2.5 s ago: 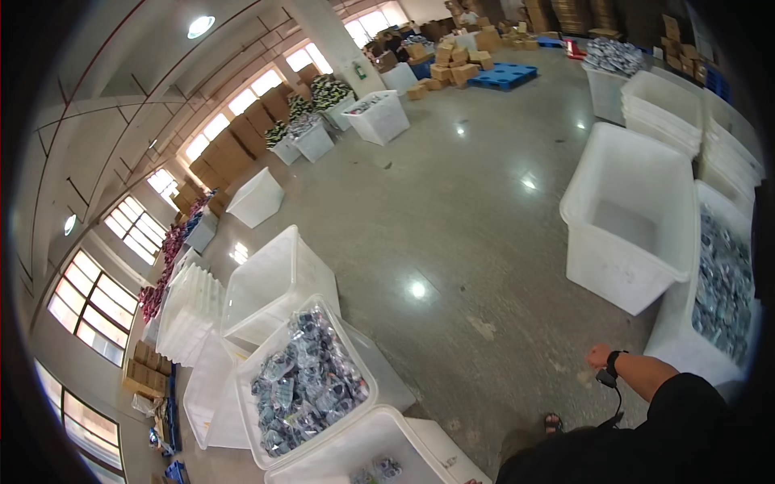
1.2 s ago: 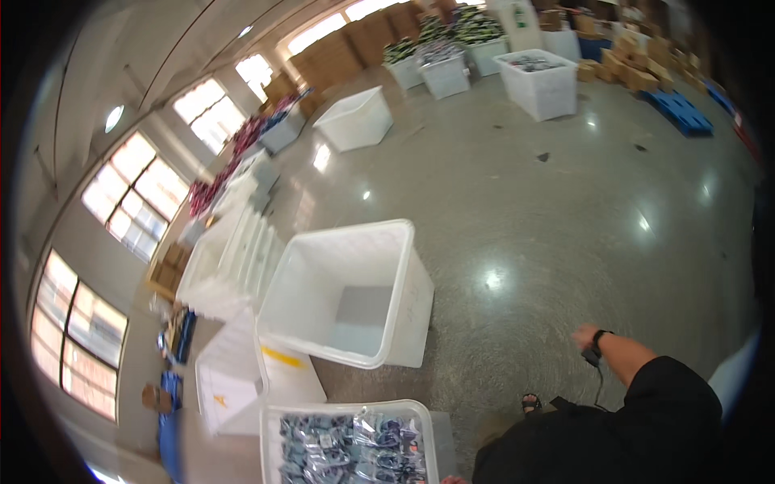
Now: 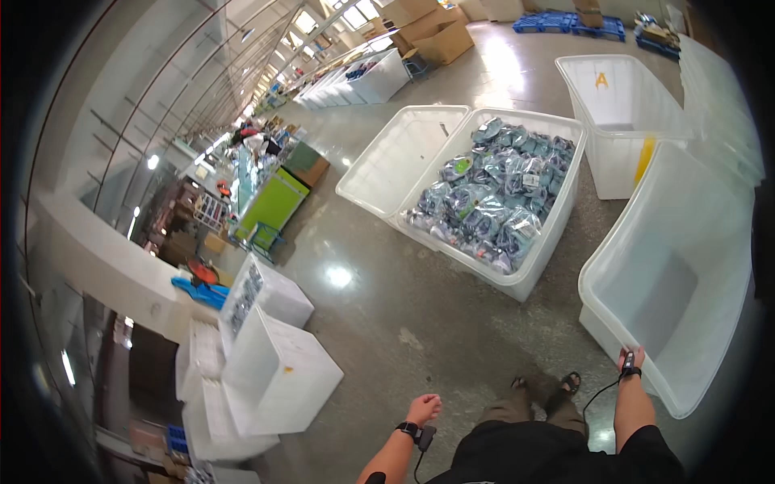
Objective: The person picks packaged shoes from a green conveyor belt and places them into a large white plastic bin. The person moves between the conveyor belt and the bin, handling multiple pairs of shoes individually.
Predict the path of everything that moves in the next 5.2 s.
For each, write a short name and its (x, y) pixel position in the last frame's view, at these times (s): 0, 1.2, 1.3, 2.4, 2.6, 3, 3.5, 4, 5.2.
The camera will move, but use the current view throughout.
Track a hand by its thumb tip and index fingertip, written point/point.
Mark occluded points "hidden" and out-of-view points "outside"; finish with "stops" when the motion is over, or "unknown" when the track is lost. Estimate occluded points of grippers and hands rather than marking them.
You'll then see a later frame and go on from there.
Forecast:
large white plastic bin: (670, 278) (578, 432) (574, 431) (397, 328) (362, 308) (325, 266) (314, 227) (310, 202) (298, 182)
left hand: (439, 399)/(440, 399) outside outside (346, 460)/(350, 460) (325, 452)/(330, 452) (294, 383)/(297, 382) (273, 324)/(275, 324) (264, 284)/(265, 286) (249, 222)/(250, 223)

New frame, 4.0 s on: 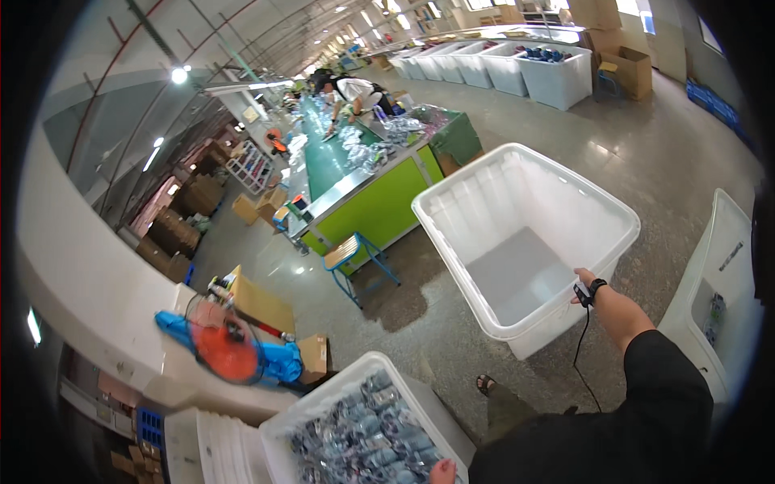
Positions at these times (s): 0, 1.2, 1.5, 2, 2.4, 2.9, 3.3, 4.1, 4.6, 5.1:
large white plastic bin: (524, 244) (484, 183) stops
bagged shoes with green label: hidden (374, 158) (374, 158) (376, 170) (379, 176) (374, 190) (394, 195) (487, 190) stops
bagged blue and purple shoes: hidden (377, 142) (377, 142) (385, 154) (391, 165) (402, 178) (430, 194) (508, 224) stops
left hand: (451, 461)/(445, 457) (355, 229)/(356, 232) (360, 194)/(362, 197) (373, 175)/(373, 181) (369, 169)/(366, 173) (358, 167)/(365, 171) (375, 160)/(380, 165) (421, 149)/(425, 149) (360, 165)/(359, 167) (356, 168)/(353, 170)
right hand: (576, 274)/(574, 283) (412, 177)/(414, 183) (412, 159)/(414, 165) (389, 152)/(399, 152) (387, 153)/(401, 156) (389, 149)/(388, 156) (405, 155)/(411, 160) (463, 167)/(476, 172) (420, 162)/(422, 166) (371, 157)/(383, 160)

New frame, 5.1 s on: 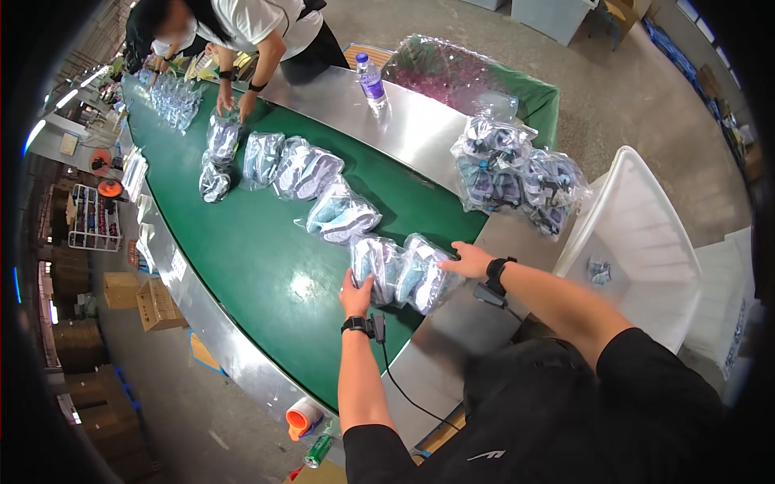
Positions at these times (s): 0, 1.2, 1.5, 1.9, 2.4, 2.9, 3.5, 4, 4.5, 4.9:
bagged blue and purple shoes: (374, 267) (415, 343) (417, 346) (417, 347) (431, 331) (476, 317) (605, 321) (624, 320) (634, 323) (637, 325)
bagged blue and purple shoes: (426, 273) (465, 303) (465, 302) (481, 297) (506, 297) (530, 302) (651, 300) (648, 324) (643, 329) (643, 330)
left hand: (369, 277)/(348, 270) (371, 364)/(377, 352) (399, 365)/(389, 350) (387, 367)/(394, 355) (400, 354)/(409, 342) (446, 344)/(449, 323) (594, 335)/(594, 313) (629, 313)/(625, 315) (645, 313)/(638, 317) (650, 313)/(643, 317)
right hand: (442, 265)/(455, 248) (490, 293)/(496, 271) (494, 306)/(497, 276) (519, 300)/(515, 277) (539, 304)/(540, 282) (545, 314)/(543, 290) (655, 328)/(654, 313) (653, 335)/(650, 335) (649, 339)/(644, 339) (650, 341)/(645, 341)

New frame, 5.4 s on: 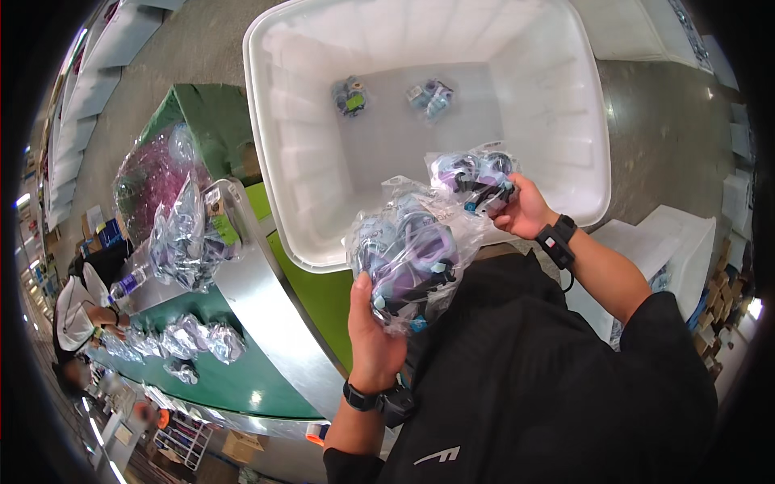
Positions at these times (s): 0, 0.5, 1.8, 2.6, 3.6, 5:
bagged blue and purple shoes: (408, 257) (409, 260) (397, 176) (371, 94) hidden hidden
bagged blue and purple shoes: (472, 180) (466, 178) (503, 150) (434, 104) hidden hidden
bagged blue and purple shoes: (225, 342) (225, 342) (225, 342) (225, 342) (264, 308) (304, 374)
bagged blue and purple shoes: (194, 333) (194, 333) (194, 333) (194, 333) (194, 333) (227, 320)
left hand: (359, 278)/(384, 253) (358, 285)/(382, 259) (392, 186)/(379, 169) (317, 308)/(319, 302) (263, 330)/(258, 320) (314, 389)/(309, 387)
right hand: (505, 176)/(490, 186) (499, 173)/(487, 186) (526, 148)/(521, 160) (466, 182)/(468, 181) (263, 305)/(266, 289) (235, 326)/(215, 313)

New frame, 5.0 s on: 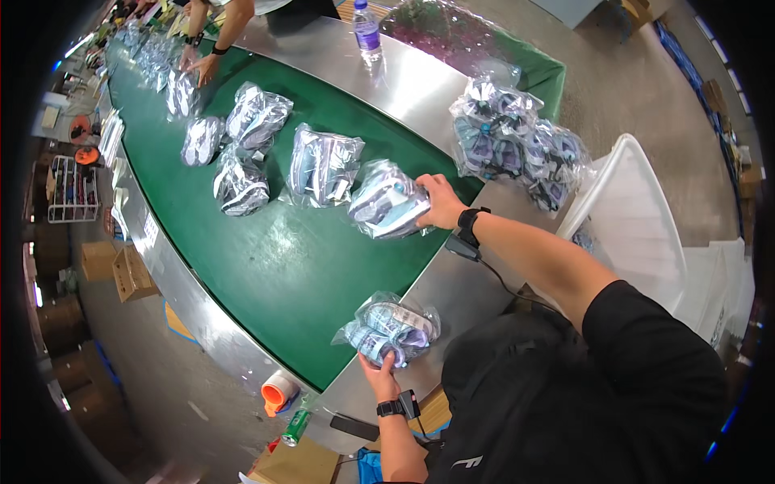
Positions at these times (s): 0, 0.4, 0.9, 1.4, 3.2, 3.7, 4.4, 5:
bagged blue and purple shoes: (390, 330) (396, 326) (424, 308) (461, 307) (480, 304) (477, 304) stops
bagged blue and purple shoes: (389, 200) (437, 263) (436, 249) (480, 249) (503, 255) (515, 252) (506, 252) (504, 250)
left hand: (393, 355)/(365, 343) (391, 348)/(366, 335) (403, 326)/(372, 307) (426, 319)/(405, 291) (440, 322)/(431, 295) stops
right hand: (421, 222)/(418, 185) (485, 286)/(468, 253) (462, 261)/(462, 248) (505, 266)/(497, 263) (540, 273)/(526, 260) (541, 228)/(549, 206) (535, 206)/(531, 217) (537, 211)/(527, 217)

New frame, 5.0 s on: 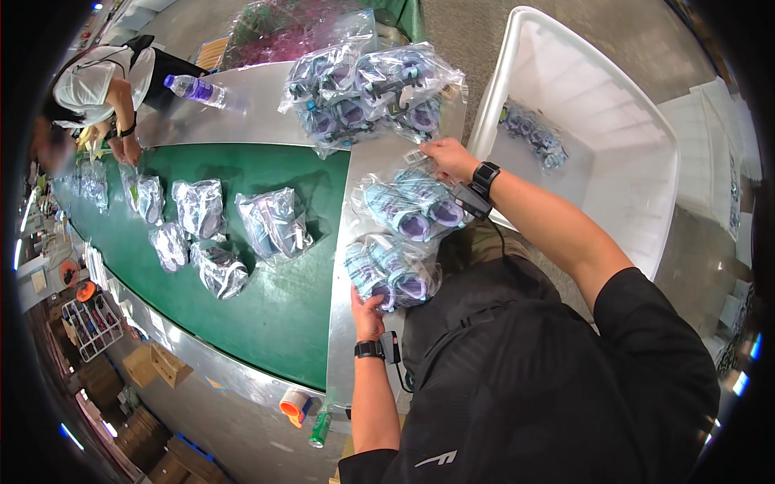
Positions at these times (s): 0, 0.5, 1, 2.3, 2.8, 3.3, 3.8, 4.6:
bagged blue and purple shoes: (391, 271) (391, 271) (391, 270) (402, 258) (543, 216) (642, 165) hidden hidden
bagged blue and purple shoes: (409, 201) (413, 200) (413, 200) (419, 200) (566, 195) (653, 179) hidden hidden
bagged blue and purple shoes: (274, 223) (274, 223) (274, 223) (274, 223) (274, 223) (274, 223) (274, 223) (329, 226)
bagged black and red shoes: (220, 269) (220, 269) (220, 269) (220, 269) (220, 269) (220, 269) (220, 269) (284, 277)
left hand: (380, 298)/(366, 276) (379, 297)/(365, 274) (380, 298)/(364, 274) (378, 284)/(365, 262) (518, 220)/(511, 203) (617, 188)/(599, 166) (466, 263)/(454, 259) (275, 296)/(274, 309)
right hand: (421, 145)/(419, 156) (427, 148)/(431, 160) (429, 150)/(429, 163) (443, 208)/(447, 186) (594, 206)/(584, 200) (662, 211)/(668, 211) (590, 199)/(585, 201) (334, 218)/(352, 194)

